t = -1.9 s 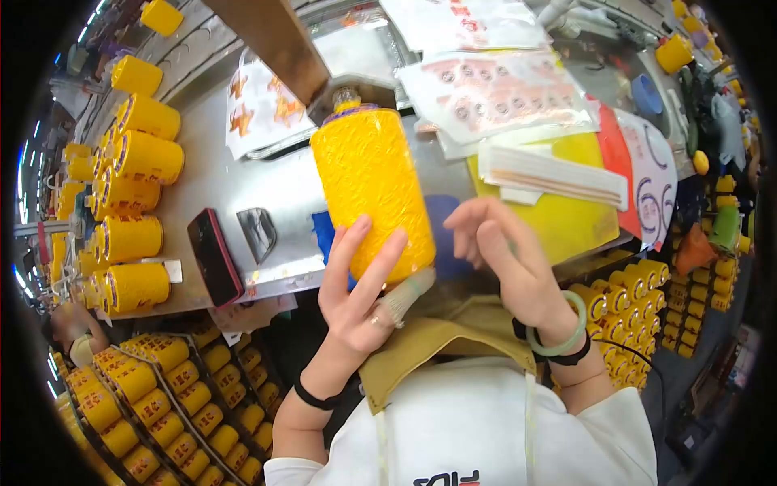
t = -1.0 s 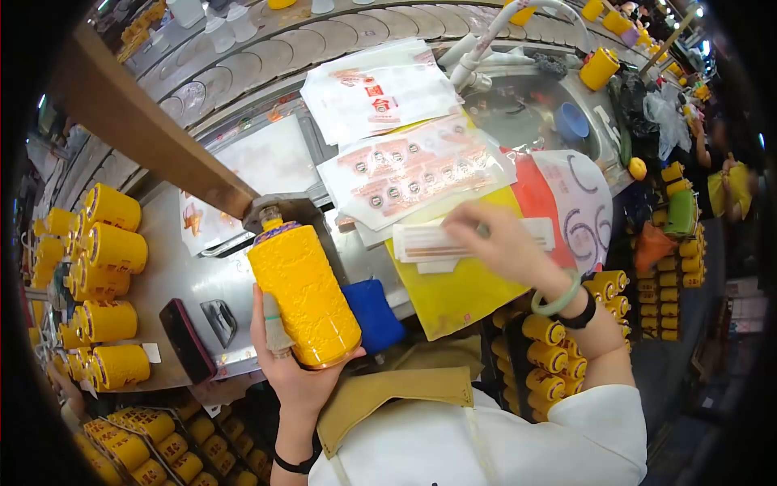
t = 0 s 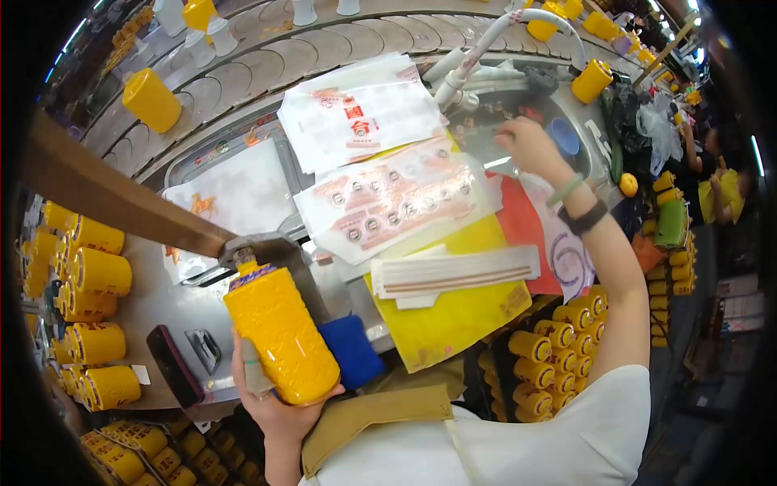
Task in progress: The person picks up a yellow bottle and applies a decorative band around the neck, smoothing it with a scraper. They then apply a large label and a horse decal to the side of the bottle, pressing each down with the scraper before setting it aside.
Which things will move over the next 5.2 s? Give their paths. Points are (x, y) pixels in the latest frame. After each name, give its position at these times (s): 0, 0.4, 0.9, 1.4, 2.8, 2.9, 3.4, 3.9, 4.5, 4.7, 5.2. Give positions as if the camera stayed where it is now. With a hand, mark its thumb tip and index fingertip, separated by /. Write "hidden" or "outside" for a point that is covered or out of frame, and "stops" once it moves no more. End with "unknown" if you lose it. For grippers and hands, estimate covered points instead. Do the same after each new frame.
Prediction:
yellow textured bottle: (282, 333) (278, 331) (278, 331) (282, 335) (266, 343) stops
green and black scraper: hidden hidden hidden (388, 297) (294, 278) (309, 283) (317, 310) (316, 310) (303, 295) (313, 302) (319, 311)
left hand: (344, 384)/(246, 337) (346, 389)/(243, 344) (344, 381)/(243, 337) (336, 399)/(249, 328) (268, 352)/(236, 299) (253, 341)/(230, 295) (249, 322)/(233, 282) (232, 302)/(234, 270) (243, 308)/(233, 273) (239, 322)/(231, 283) (254, 331)/(235, 287)
right hand: (500, 140)/(499, 138) (522, 106)/(517, 102) (527, 104)/(526, 99) (347, 295)/(333, 295) (249, 294)/(261, 273) (262, 287)/(270, 262) (269, 323)/(278, 267) (268, 323)/(279, 267) (256, 302)/(271, 267) (266, 307)/(277, 271) (275, 323)/(280, 267)

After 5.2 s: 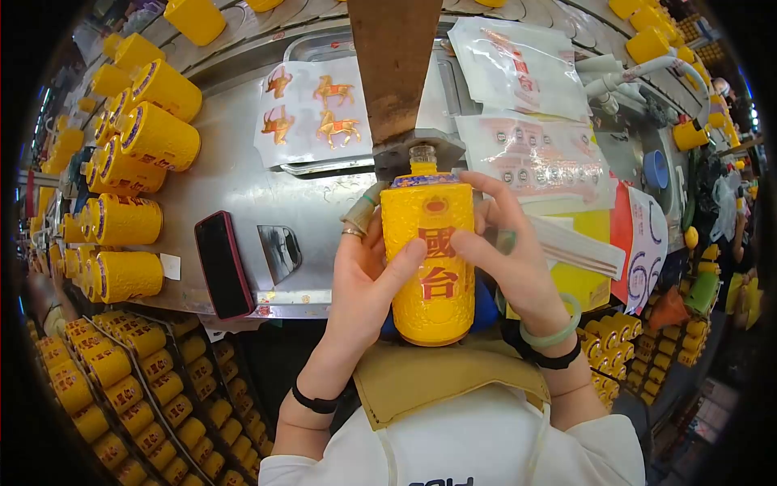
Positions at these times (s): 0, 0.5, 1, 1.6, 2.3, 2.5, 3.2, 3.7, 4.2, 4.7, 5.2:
green and black scraper: (505, 241) (505, 242) (506, 242) (504, 241) (504, 242) (504, 242) (497, 208) (488, 173) (423, 219) (515, 232) (496, 255)
left hand: (424, 244)/(390, 186) (422, 242)/(390, 187) (439, 251)/(390, 186) (420, 241)/(391, 190) (419, 237)/(384, 186) (418, 237)/(383, 187) (418, 236)/(382, 186) (446, 253)/(395, 187) (448, 251)/(394, 186) (424, 276)/(384, 202) (428, 278)/(384, 200)
right hand: (450, 240)/(461, 181) (449, 240)/(462, 182) (450, 239)/(460, 182) (449, 239)/(461, 180) (449, 238)/(460, 181) (447, 240)/(460, 180) (467, 232)/(469, 178) (487, 184)/(473, 150) (438, 207)/(416, 183) (472, 256)/(477, 190) (450, 277)/(464, 204)

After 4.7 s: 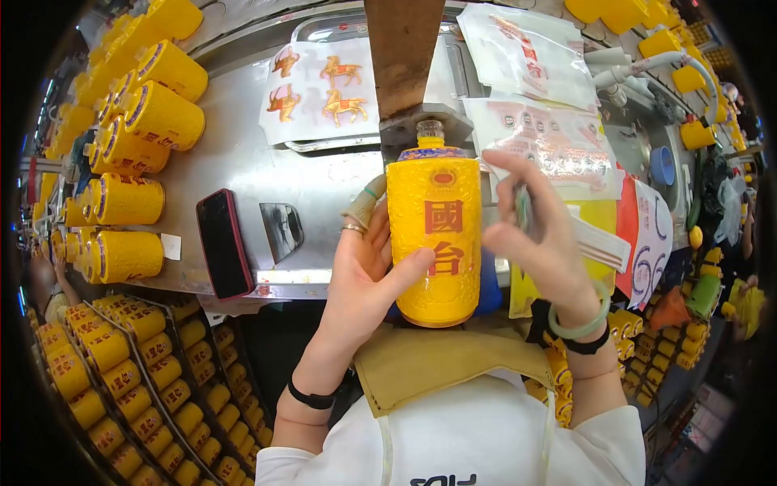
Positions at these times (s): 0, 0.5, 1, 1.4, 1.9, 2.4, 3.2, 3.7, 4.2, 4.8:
green and black scraper: (523, 209) (503, 235) (503, 235) (519, 194) (465, 230) (430, 343) (493, 237) (449, 215) (422, 142) (544, 205)
right hand: (480, 232)/(485, 166) (456, 255)/(471, 182) (457, 257)/(473, 181) (527, 191)/(532, 126) (474, 283)/(462, 279) (472, 329)/(459, 334) (504, 229)/(509, 204) (466, 225)/(464, 195) (450, 178)/(445, 155) (521, 214)/(532, 179)

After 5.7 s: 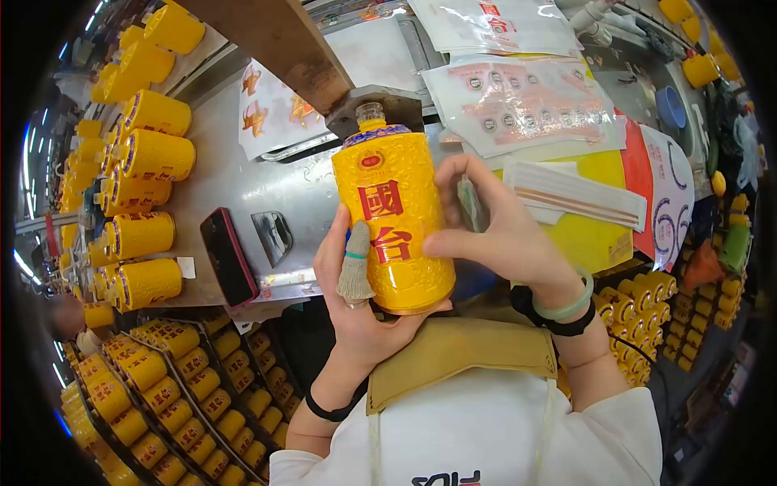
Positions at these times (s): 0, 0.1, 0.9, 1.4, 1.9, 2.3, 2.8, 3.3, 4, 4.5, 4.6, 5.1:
green and black scraper: (471, 204) (472, 204) (472, 195) (465, 230) (464, 206) (400, 236) (371, 267) (456, 117) (455, 164) (459, 172) (460, 173) (469, 184)
large label with red Chinese characters: (384, 214) (383, 214) (384, 213) (384, 213) (385, 213) (393, 206) (403, 209) (390, 212) stops
left hand: (448, 298)/(356, 222) (447, 298)/(360, 222) (449, 293)/(436, 251) (448, 298)/(378, 233) (448, 297)/(370, 228) (431, 286)/(351, 213) (430, 280)/(353, 207) (356, 241)/(320, 169) (363, 189)/(337, 138) (371, 200)/(336, 143) (359, 203)/(322, 151) (444, 280)/(402, 202)
right hand: (426, 247)/(435, 187) (427, 249)/(436, 188) (481, 197)/(464, 170) (475, 231)/(464, 216) (482, 208)/(468, 195) (441, 273)/(415, 263) (404, 289)/(373, 301) (430, 135)/(438, 90) (398, 185)/(427, 144) (396, 196)/(427, 150) (398, 194)/(427, 149) (434, 166)/(434, 146)

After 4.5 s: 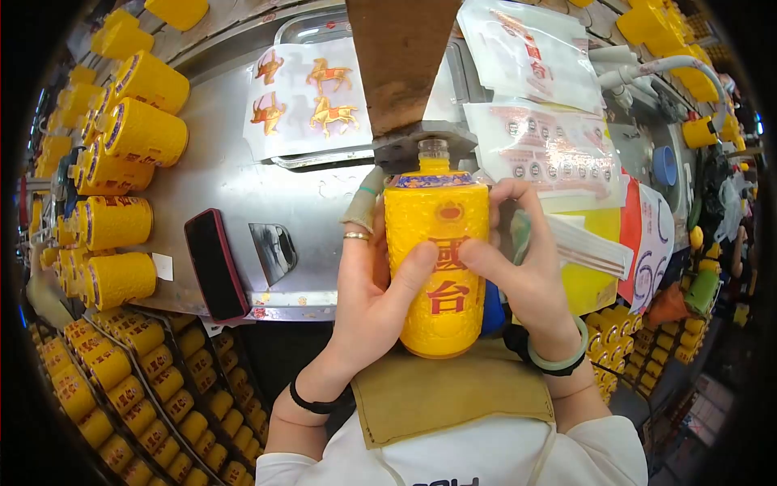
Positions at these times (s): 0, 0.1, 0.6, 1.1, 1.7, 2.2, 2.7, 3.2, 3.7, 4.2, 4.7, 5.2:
green and black scraper: (520, 234) (521, 236) (523, 245) (523, 245) (522, 244) (523, 245) (523, 243) (530, 195) (511, 202) stops
left hand: (432, 250)/(388, 174) (416, 251)/(370, 179) (484, 331)/(458, 254) (470, 314)/(453, 257) (467, 327)/(447, 263) (466, 324)/(439, 275) (471, 332)/(446, 270) (466, 308)/(413, 236) (437, 207)/(413, 177) (433, 205)/(417, 176) (441, 202)/(419, 174) (440, 205)/(426, 177)
right hand: (456, 248)/(487, 203) (460, 247)/(487, 202) (499, 226)/(488, 197) (498, 221)/(487, 199) (498, 219)/(487, 199) (496, 220)/(485, 201) (494, 225)/(482, 201) (546, 175)/(521, 135) (514, 181)/(502, 143) (460, 209)/(474, 172) unknown

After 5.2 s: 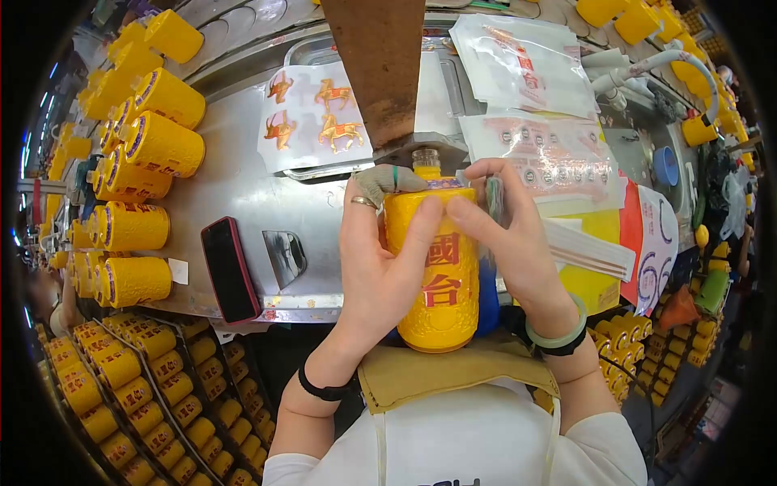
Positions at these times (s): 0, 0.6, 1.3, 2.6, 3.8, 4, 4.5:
green and black scraper: (493, 202) (486, 277) (470, 368) (606, 218) (504, 301) stops
left hand: (430, 205)/(418, 182) (345, 209)/(364, 177) (325, 251)/(352, 220) (361, 265)/(372, 221) (441, 343)/(388, 254) (447, 347)/(387, 255) (448, 344)/(390, 257)
right hand: (449, 207)/(463, 180) (466, 191)/(413, 154) (483, 368)/(470, 379) (571, 210)/(583, 203) (447, 308)/(473, 286) stops

